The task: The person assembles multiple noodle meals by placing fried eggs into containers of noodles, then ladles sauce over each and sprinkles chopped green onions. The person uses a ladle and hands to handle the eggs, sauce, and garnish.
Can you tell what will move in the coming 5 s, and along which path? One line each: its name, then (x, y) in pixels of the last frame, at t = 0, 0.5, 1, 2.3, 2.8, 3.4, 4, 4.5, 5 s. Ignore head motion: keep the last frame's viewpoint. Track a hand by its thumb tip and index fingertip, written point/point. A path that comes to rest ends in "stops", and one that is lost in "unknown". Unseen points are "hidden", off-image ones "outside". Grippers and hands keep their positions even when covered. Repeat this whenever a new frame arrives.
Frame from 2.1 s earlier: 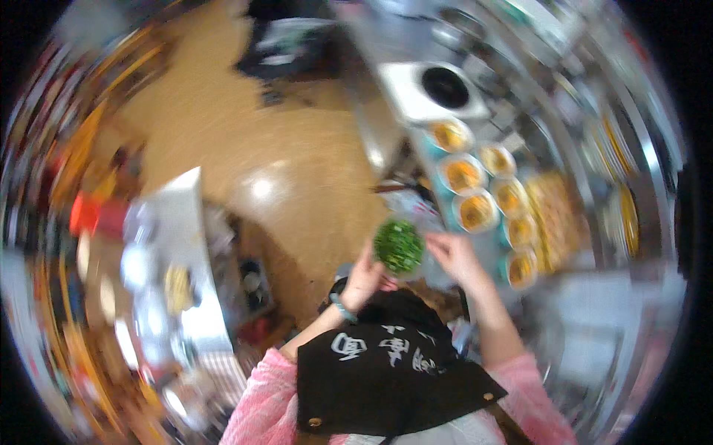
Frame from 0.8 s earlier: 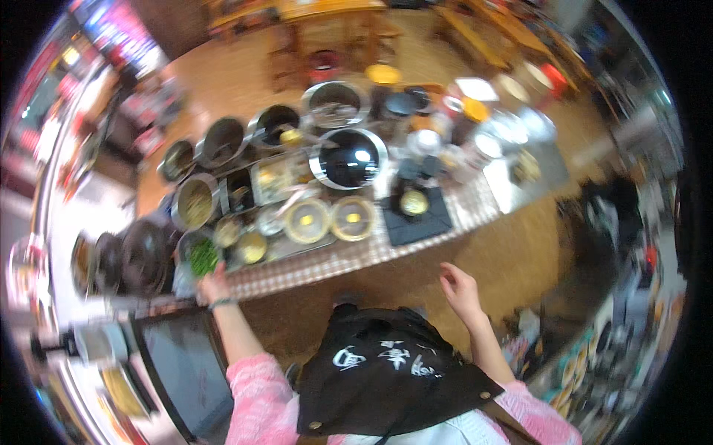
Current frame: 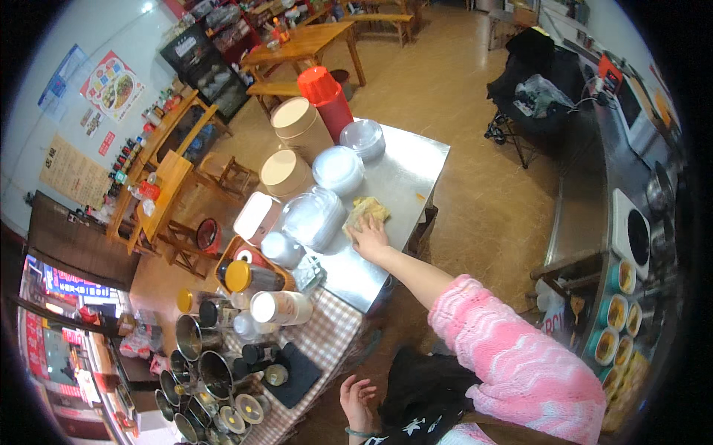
yellowish cleaning rag: (367, 214) (460, 176) (418, 175) hidden hidden hidden hidden hidden hidden
left hand: (354, 385)/(352, 378) (414, 227)/(416, 227) (398, 185)/(399, 197) (365, 27)/(366, 25) (316, 24)/(316, 23) (297, 28)/(296, 31) (287, 26)/(283, 26) (282, 16)/(280, 16) (283, 17)/(281, 18)
right hand: (358, 245)/(353, 230) (460, 167)/(456, 168) (440, 78)/(431, 86) outside (384, 7)/(383, 8) (299, 13)/(298, 14) (290, 24)/(288, 25) (280, 27)/(276, 28) (284, 24)/(280, 26)

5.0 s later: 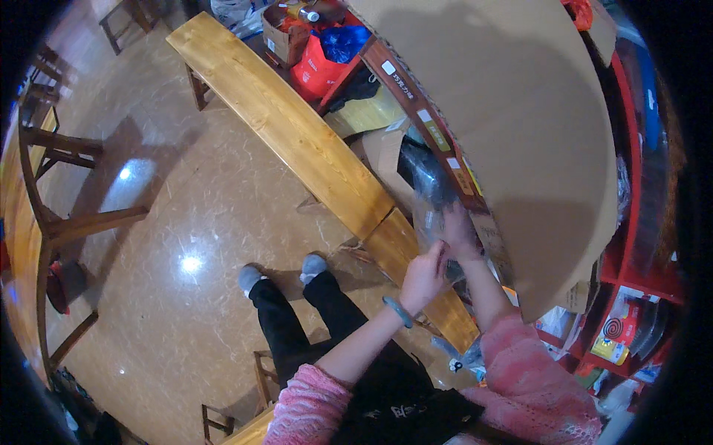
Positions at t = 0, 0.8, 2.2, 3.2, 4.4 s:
left hand: (441, 262)/(442, 248) outside/(129, 418) unknown
right hand: (444, 223)/(449, 202) (124, 428)/(113, 407) unknown

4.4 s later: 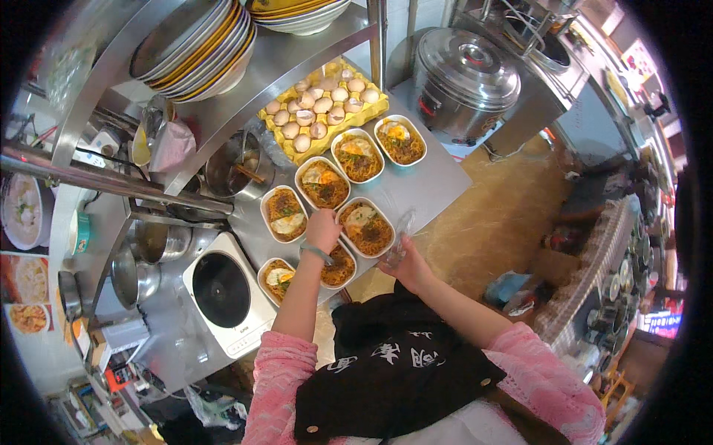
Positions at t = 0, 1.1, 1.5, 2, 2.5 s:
single clear plastic lid: (399, 238) (410, 212) (400, 213) stops
teal container of noodles with fried egg: (365, 227) (401, 208) (401, 208) (397, 205) (401, 201)
left hand: (341, 225)/(335, 222) (365, 204)/(372, 202) (373, 217)/(374, 213) (380, 223)/(376, 218) (384, 195)/(383, 195)
right hand: (404, 238)/(396, 235) (421, 244)/(417, 202) (410, 241)/(402, 199) (410, 237)/(411, 186) (422, 234)/(407, 183)

